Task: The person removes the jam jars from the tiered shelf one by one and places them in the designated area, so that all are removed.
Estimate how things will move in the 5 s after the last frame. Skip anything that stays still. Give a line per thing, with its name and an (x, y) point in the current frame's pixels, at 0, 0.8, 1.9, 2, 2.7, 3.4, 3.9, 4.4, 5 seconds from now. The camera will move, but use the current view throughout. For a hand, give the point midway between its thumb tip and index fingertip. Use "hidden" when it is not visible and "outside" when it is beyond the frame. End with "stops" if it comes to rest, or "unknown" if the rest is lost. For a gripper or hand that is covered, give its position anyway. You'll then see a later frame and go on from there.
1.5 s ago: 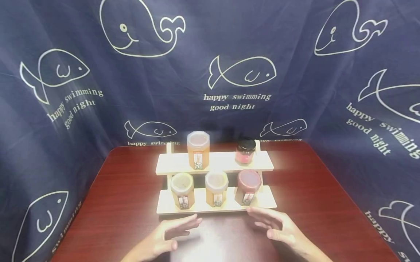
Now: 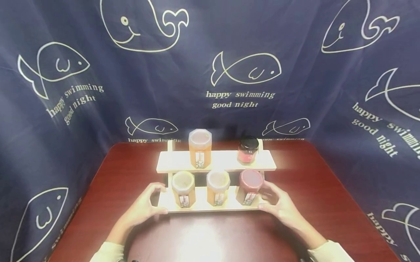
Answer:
dark red jam jar: (250, 187) (250, 186) (270, 185) (276, 184) (296, 172) (283, 163) stops
right hand: (263, 194) (249, 191) (270, 189) (277, 189) (296, 180) (285, 170) (283, 169) (303, 161) (248, 192)

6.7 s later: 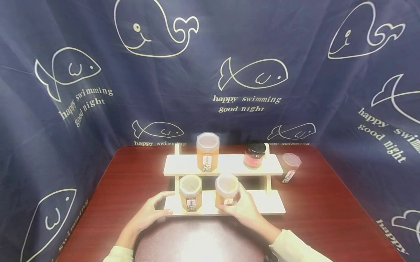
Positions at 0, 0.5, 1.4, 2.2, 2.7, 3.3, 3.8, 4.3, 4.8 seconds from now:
yellow-orange jam jar: (227, 192) (249, 193) (298, 185) stops
right hand: (226, 195) (250, 198) (300, 189) (296, 193) (296, 194) (303, 188) (308, 182) (241, 202) (202, 200)

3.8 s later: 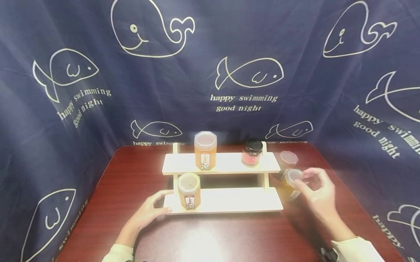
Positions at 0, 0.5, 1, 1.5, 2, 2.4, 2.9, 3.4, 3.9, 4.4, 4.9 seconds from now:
yellow jam jar: (190, 191) (190, 191) (190, 191) (190, 191) (189, 190) (186, 191) (194, 195) (238, 196) (287, 200) (318, 204) (325, 192)
right hand: (304, 179) (239, 199) (201, 198) (192, 195) (191, 195) (188, 196) (196, 202) (237, 201) (285, 206) (319, 213) (325, 203)

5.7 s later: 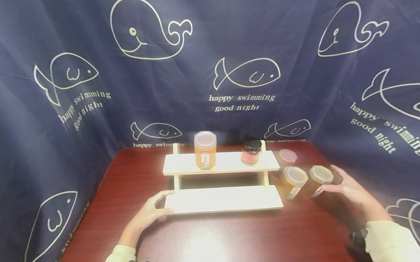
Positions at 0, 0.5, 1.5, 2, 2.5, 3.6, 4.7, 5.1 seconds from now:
orange jam jar: (205, 151) (205, 151) (206, 150) (207, 150) (226, 127) (311, 149) (305, 157) (306, 158)
right hand: (329, 176) (294, 131) (210, 146) (209, 145) (230, 121) (316, 144) (313, 159) (306, 140)

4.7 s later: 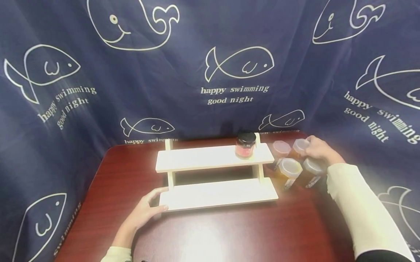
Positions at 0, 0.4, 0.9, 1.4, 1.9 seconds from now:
pink jar with black lid: (245, 145) (245, 145) (245, 145) (246, 143) (298, 131)
right hand: (307, 151) (300, 132) (249, 140) (246, 140) (299, 126)

